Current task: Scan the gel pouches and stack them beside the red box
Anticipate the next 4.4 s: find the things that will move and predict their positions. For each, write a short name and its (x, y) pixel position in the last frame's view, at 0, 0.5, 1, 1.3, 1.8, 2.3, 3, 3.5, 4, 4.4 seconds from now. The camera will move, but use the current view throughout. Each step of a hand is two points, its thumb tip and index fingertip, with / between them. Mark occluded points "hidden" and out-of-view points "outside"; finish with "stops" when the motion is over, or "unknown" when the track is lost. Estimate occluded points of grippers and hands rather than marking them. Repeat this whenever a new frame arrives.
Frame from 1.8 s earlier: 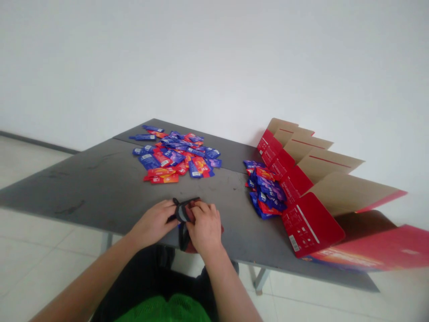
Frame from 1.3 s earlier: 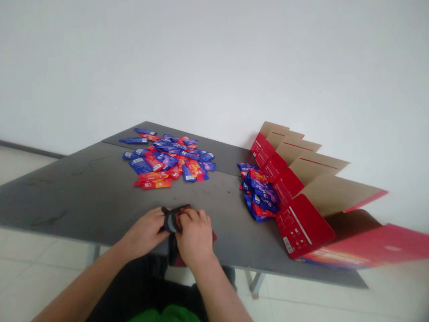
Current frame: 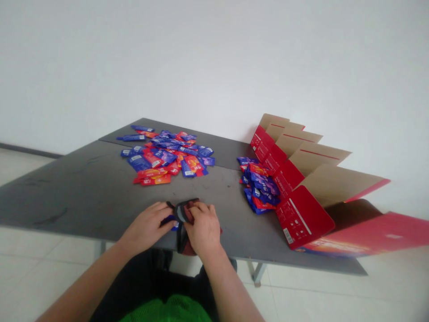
black and dark red barcode scanner: (184, 223) (191, 219) (187, 216) (210, 220) (205, 219) (204, 219) (183, 219) (183, 218) (189, 216) (225, 219)
blue gel pouch: (171, 224) (177, 221) (174, 220) (186, 221) (182, 221) (182, 222) (170, 219) (170, 219) (174, 219) (190, 221)
left hand: (176, 220)/(177, 220) (178, 222)/(186, 217) (178, 222)/(186, 217) (180, 222)/(187, 215) (180, 225)/(184, 215) (180, 225)/(183, 215) (179, 222)/(184, 218) (179, 223)/(185, 217) (179, 223)/(185, 216) (179, 223)/(186, 214)
right hand: (188, 218)/(187, 213) (198, 216)/(197, 209) (195, 212)/(195, 209) (212, 214)/(211, 211) (206, 214)/(207, 212) (204, 214)/(206, 211) (193, 216)/(194, 209) (193, 212)/(193, 208) (196, 213)/(197, 209) (231, 216)/(230, 212)

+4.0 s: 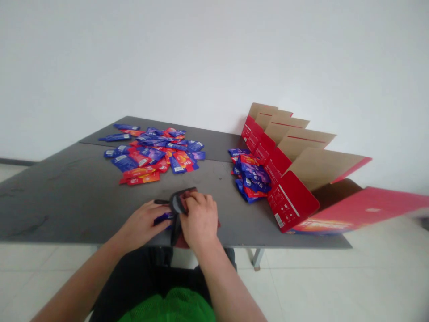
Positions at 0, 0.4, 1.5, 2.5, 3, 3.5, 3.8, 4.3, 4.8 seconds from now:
black and dark red barcode scanner: (179, 213) (217, 212) (221, 213) (190, 206) (172, 208) (194, 201) (212, 199) (187, 205) (181, 210)
blue gel pouch: (164, 217) (181, 218) (194, 218) (175, 206) (163, 212) (176, 210) (178, 207) (171, 211) (166, 213)
left hand: (170, 221)/(176, 213) (170, 220)/(177, 211) (185, 225)/(189, 218) (173, 204)/(174, 201) (170, 216)/(177, 205) (173, 216)/(179, 203) (174, 216)/(179, 201) (172, 219)/(178, 204) (170, 221)/(178, 207)
right hand: (186, 209)/(187, 205) (223, 208)/(222, 205) (228, 211)/(227, 206) (195, 202)/(196, 198) (179, 205)/(179, 199) (196, 201)/(194, 196) (209, 196)/(208, 193) (191, 200)/(192, 198) (183, 210)/(186, 200)

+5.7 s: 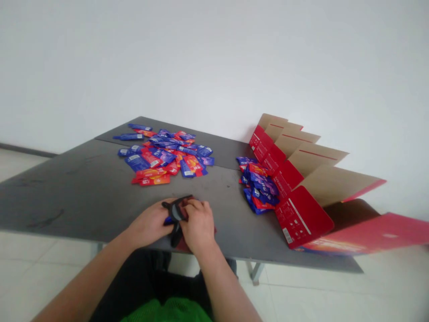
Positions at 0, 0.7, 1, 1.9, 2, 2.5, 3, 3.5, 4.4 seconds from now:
black and dark red barcode scanner: (178, 218) (207, 202) (181, 215) (185, 213) (201, 205) (213, 200) (217, 221) stops
blue gel pouch: (169, 220) (184, 212) (170, 218) (173, 216) (183, 212) (190, 209) (189, 209) (192, 208) hidden
right hand: (186, 214)/(185, 208) (207, 202)/(205, 199) (190, 211)/(190, 205) (194, 206)/(195, 201) (201, 202)/(201, 200) (212, 200)/(211, 198) (223, 220)/(220, 210) (223, 218)/(221, 209) (219, 221)/(220, 213)

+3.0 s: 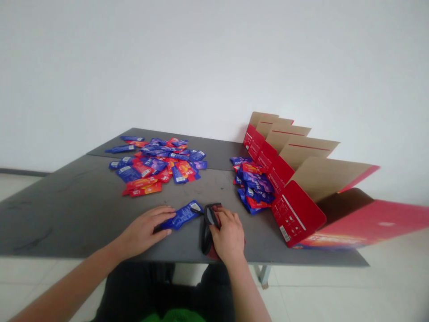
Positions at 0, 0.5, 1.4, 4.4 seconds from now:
blue gel pouch: (182, 216) (182, 215) hidden (260, 183)
right hand: (216, 224)/(213, 214) (216, 222)/(213, 213) (211, 226)/(212, 217) (218, 234)/(210, 220)

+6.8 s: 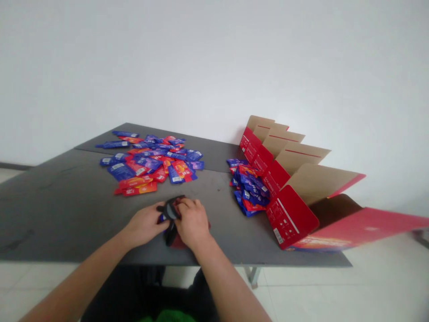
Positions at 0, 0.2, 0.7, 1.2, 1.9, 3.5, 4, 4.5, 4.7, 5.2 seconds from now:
black and dark red barcode scanner: (174, 218) (199, 206) (199, 208) (183, 212) (195, 212) (218, 219) (217, 218) (217, 219) (217, 219) (208, 218)
blue gel pouch: (163, 217) (177, 215) (178, 218) (170, 221) (176, 219) (180, 215) (181, 217) (183, 219) (181, 218) (174, 208)
right hand: (181, 211)/(181, 207) (196, 202)/(197, 202) (197, 205)/(196, 201) (189, 208)/(190, 204) (198, 207)/(198, 205) (224, 215)/(223, 210) (224, 215)/(223, 210) (224, 215)/(223, 210) (223, 215)/(222, 210) (211, 214)/(209, 206)

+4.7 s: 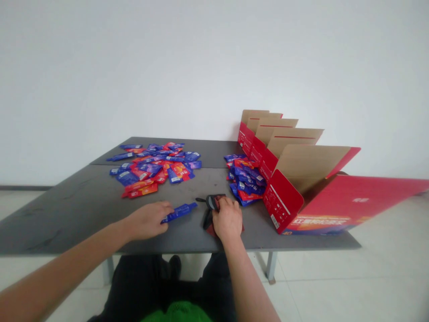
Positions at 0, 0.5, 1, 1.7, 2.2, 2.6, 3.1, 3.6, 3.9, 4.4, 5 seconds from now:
black and dark red barcode scanner: (212, 210) (202, 210) (180, 210) (185, 200) (169, 210) (185, 202) (176, 204) (171, 208) (186, 201) (187, 200) (193, 198)
blue gel pouch: (178, 212) (173, 205) (165, 216) (168, 218) (159, 223) (168, 216) (164, 219) (160, 220) (170, 214) stops
left hand: (166, 224)/(176, 217) (172, 208)/(172, 206) (164, 212)/(164, 211) (162, 222)/(165, 216) stops
right hand: (217, 206)/(217, 202) (204, 206)/(202, 199) (183, 205)/(183, 203) (183, 197)/(186, 192) (171, 205)/(170, 201) (184, 199)/(185, 194) (180, 199)/(181, 195) (175, 202)/(177, 200) (189, 196)/(190, 197) (189, 195)/(191, 195) (194, 193)/(196, 193)

